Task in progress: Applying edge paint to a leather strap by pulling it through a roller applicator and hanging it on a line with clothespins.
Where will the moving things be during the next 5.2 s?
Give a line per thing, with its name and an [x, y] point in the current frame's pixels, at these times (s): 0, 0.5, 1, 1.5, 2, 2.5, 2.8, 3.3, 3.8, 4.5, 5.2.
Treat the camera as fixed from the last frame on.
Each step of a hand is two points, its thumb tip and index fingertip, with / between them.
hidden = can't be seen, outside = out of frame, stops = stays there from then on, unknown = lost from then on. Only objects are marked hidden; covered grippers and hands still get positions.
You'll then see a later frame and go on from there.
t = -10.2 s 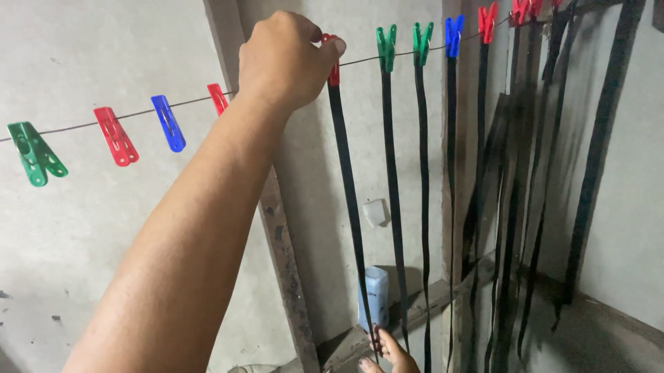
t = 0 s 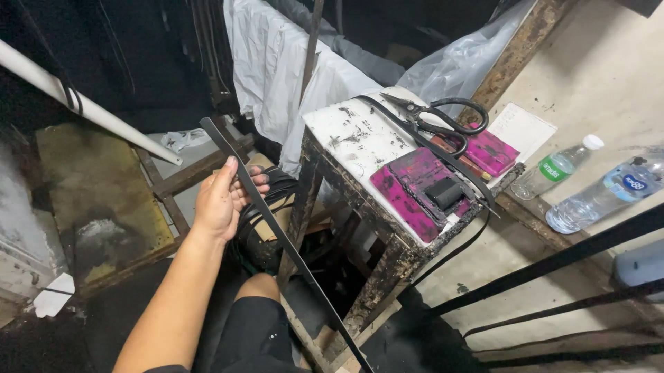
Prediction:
black leather strap: [290, 252] [294, 255] [294, 294] [340, 317] [352, 319] [367, 287] [349, 216] [353, 102] [380, 90] [379, 95] [346, 87]
left hand: [233, 158]/[257, 170] [252, 166]/[273, 176] [304, 228]/[313, 248] [357, 318]/[347, 335] [359, 322]/[355, 330] [339, 288]/[338, 293] [309, 208]/[316, 204] [332, 93]/[334, 87] [359, 77]/[364, 76] [359, 79]/[364, 77] [324, 75]/[332, 71]

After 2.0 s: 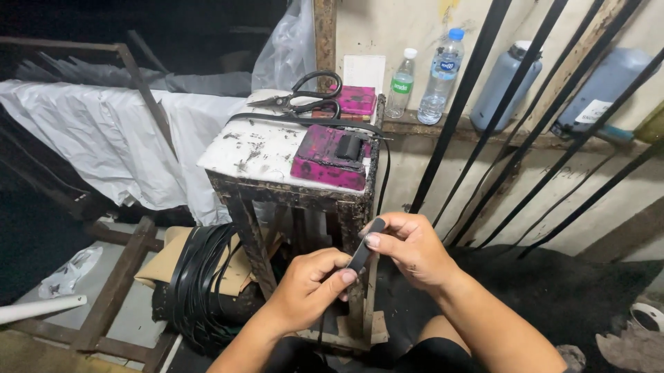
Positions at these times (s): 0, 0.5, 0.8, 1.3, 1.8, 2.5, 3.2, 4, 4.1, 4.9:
black leather strap: [348, 275] [341, 244] [290, 205] [227, 117] [241, 95] [243, 100] [211, 109] [212, 144] [213, 143] [217, 141]
left hand: [353, 271]/[354, 280] [322, 264]/[324, 268] [254, 224]/[257, 218] [204, 121]/[201, 115] [217, 94]/[220, 92] [217, 96]/[220, 92] [184, 111]/[187, 104] [310, 140]/[311, 122] [314, 139]/[316, 127] [323, 146]/[324, 136]
right hand: [367, 239]/[368, 243] [418, 186]/[411, 183] [437, 151]/[442, 122] [385, 143]/[391, 144] [358, 133]/[354, 124] [353, 140]/[353, 132] [341, 140]/[333, 130] [339, 142]/[334, 138] [341, 142]/[335, 139] [360, 145]/[356, 145]

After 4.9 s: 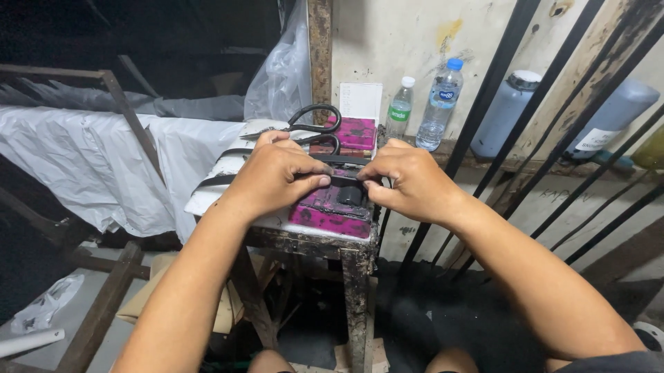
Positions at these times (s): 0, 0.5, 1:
right hand: [366, 182]/[362, 181] [387, 184]/[385, 186] [424, 188]/[423, 188]

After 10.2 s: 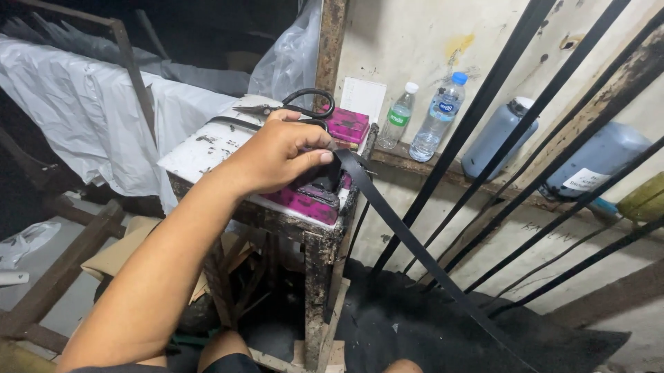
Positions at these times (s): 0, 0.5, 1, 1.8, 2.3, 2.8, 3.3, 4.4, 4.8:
black leather strap: [425, 259] [443, 300] [464, 352] [483, 338] [572, 339] outside outside outside outside
left hand: [331, 158]/[333, 155] [330, 158]/[330, 152] [354, 142]/[343, 149] [520, 159]/[514, 153] outside outside outside unknown

